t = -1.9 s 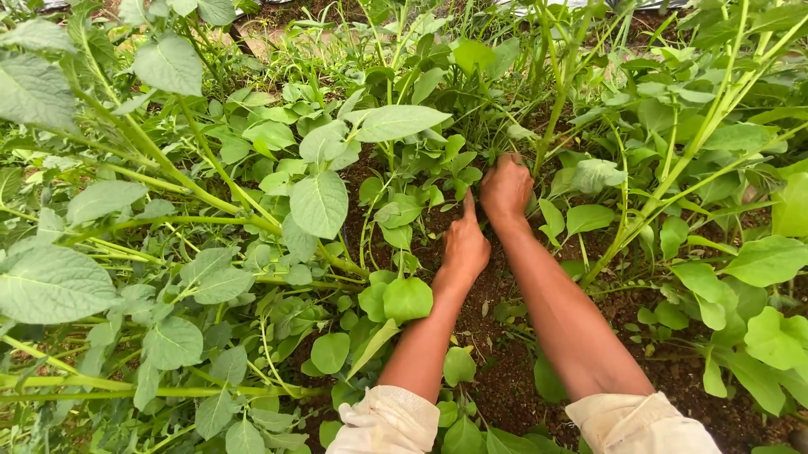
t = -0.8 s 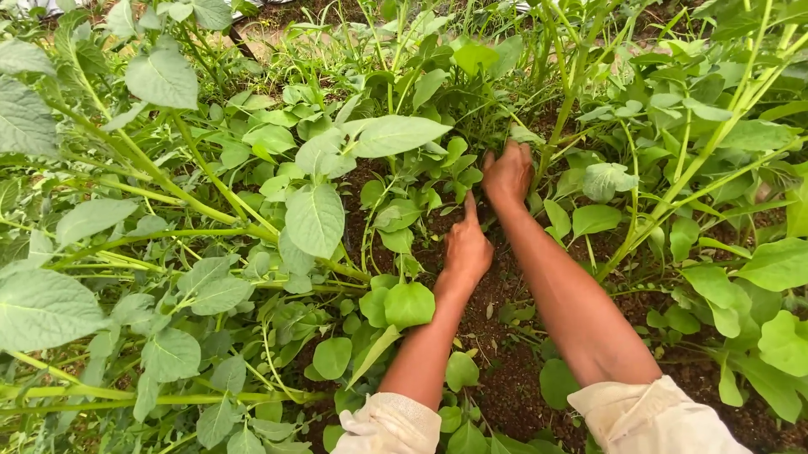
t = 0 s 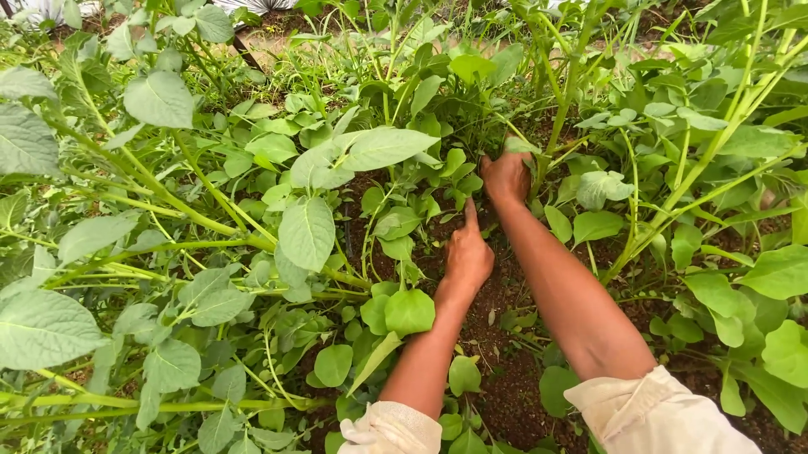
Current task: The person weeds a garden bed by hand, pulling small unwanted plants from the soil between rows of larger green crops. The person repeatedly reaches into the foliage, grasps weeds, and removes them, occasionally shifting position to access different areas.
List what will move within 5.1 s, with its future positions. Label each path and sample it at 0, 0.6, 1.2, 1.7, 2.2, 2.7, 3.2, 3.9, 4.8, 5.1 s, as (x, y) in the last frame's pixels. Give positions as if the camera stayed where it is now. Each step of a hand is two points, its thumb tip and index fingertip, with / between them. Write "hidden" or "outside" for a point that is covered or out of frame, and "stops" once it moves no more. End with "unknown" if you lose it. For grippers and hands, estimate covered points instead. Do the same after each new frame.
bunch of leafy, grassy weeds: (497, 139) (497, 145) (506, 164) (510, 172) (520, 176) (522, 191) (522, 243) (490, 253) (485, 216) (483, 218)
left hand: (478, 251)/(467, 203) (477, 252)/(467, 203) (479, 252)/(469, 206) (478, 255)/(469, 210) (480, 259)/(470, 209) (476, 266)/(474, 213) (479, 309)/(491, 254) (446, 341)/(425, 278) (467, 260)/(472, 233) (426, 271)/(433, 241)
right hand: (478, 159)/(500, 161) (486, 169)/(514, 169) (487, 196)/(496, 176) (489, 207)/(501, 192) (502, 188)/(521, 185) (516, 216)/(538, 205) (519, 277)/(531, 257) (480, 285)/(499, 264) (472, 238)/(485, 232) (472, 240)/(496, 228)

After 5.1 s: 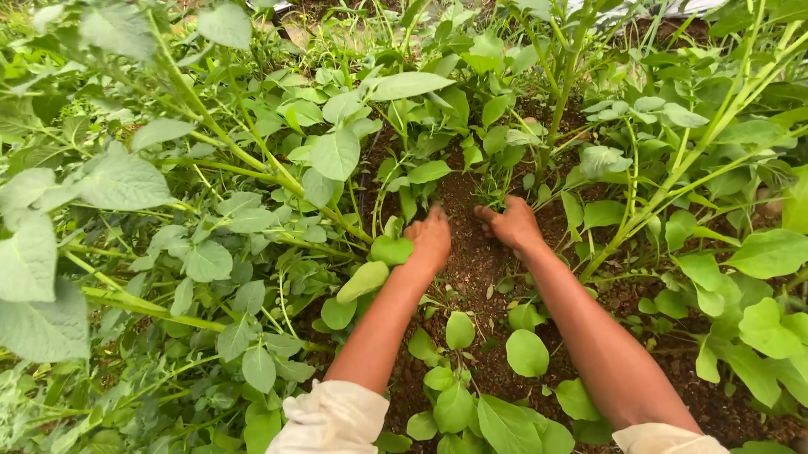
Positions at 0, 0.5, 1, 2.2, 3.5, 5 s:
bunch of leafy, grassy weeds: (492, 190) (460, 186) (472, 193) (468, 435) outside outside
left hand: (434, 238)/(443, 212) (426, 243)/(434, 207) (426, 247)/(441, 212) outside outside outside
right hand: (480, 209)/(504, 202) (450, 202)/(459, 201) (459, 200)/(480, 200) outside outside outside

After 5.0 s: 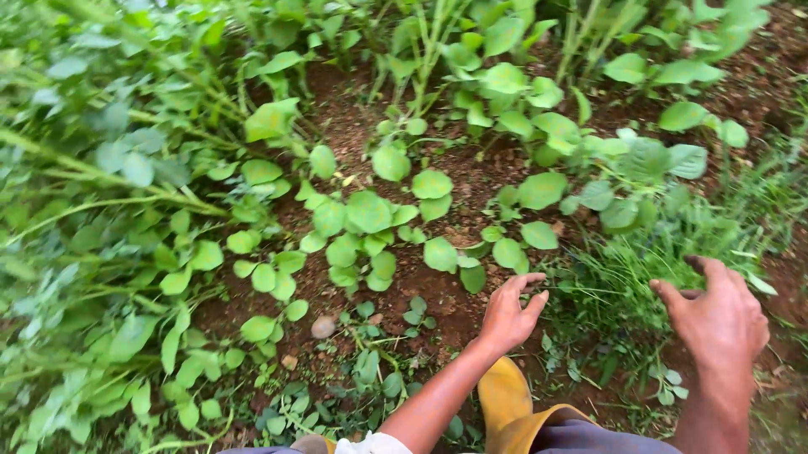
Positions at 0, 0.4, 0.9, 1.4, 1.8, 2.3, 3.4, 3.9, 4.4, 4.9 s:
left hand: (544, 295)/(543, 278) (447, 278)/(450, 263) (311, 297)/(318, 289) (268, 335)/(272, 330) (269, 340)/(264, 340) (255, 326)/(257, 323) (238, 336)/(233, 323) (274, 325)/(268, 317) (274, 327)/(268, 316) (280, 322)/(267, 309)
right hand: (647, 282)/(692, 258) (466, 283)/(475, 260) (288, 311)/(286, 293) (228, 333)/(237, 325) (237, 325)/(244, 317) (249, 318)/(255, 316) (273, 316)/(284, 301) (288, 306)/(298, 291) (298, 297)/(309, 282) (233, 302)/(239, 290)

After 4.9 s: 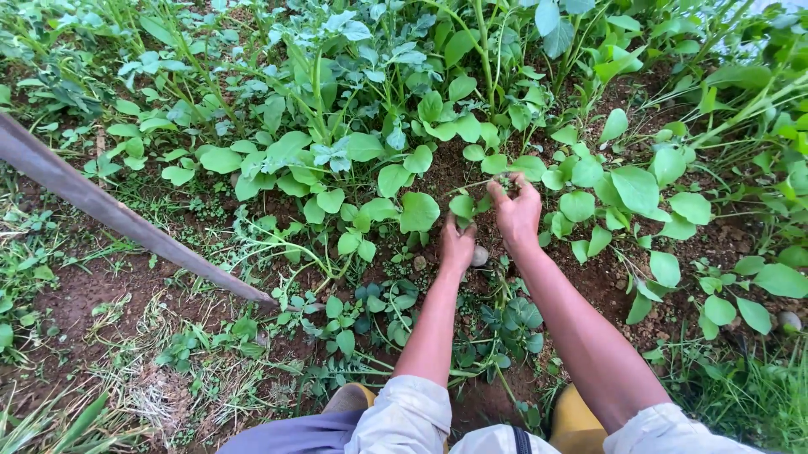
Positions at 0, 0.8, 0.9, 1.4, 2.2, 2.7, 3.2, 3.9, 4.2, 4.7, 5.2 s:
small bunch of thin-stemmed weeds: (501, 182) (419, 197) (411, 205) (423, 217) (401, 239) (390, 251) (385, 235) (368, 241) (374, 242) (384, 241) (378, 237)
left hand: (471, 231)/(462, 212) (417, 243)/(412, 240) (403, 256)/(396, 255) (362, 276)/(365, 271) (375, 287)/(375, 275) (359, 282)/(349, 262) (330, 276)/(317, 252) (351, 272)/(351, 253) (355, 272)/(353, 255) (355, 275)/(349, 260) (348, 278)/(335, 260)
right hand: (493, 187)/(499, 182) (416, 200)/(405, 192) (409, 214)/(398, 207) (411, 223)/(408, 219) (383, 264)/(401, 253) (378, 273)/(379, 259) (377, 254)/(381, 249) (360, 254)/(375, 250) (366, 250)/(381, 248) (372, 261)/(376, 254) (357, 253)/(362, 235)

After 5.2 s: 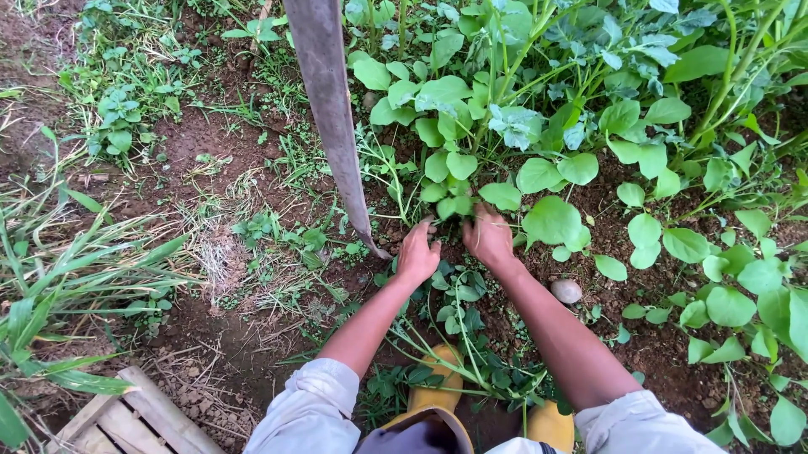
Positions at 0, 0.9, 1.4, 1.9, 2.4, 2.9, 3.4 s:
small bunch of thin-stemmed weeds: (487, 221) (473, 225) (476, 223) (492, 235) (474, 247) (511, 242) (505, 237)
left hand: (437, 245)/(432, 221) (439, 247)/(435, 220) (439, 251)/(437, 226) (436, 252)/(437, 227) (435, 258)/(437, 237) (459, 260)/(472, 228) (462, 264)/(478, 233)
right hand: (460, 226)/(471, 210) (451, 230)/(455, 221) (453, 231)/(457, 222) (463, 228)/(469, 216) (460, 248)/(453, 241) (491, 241)/(508, 235) (489, 237)/(501, 229)

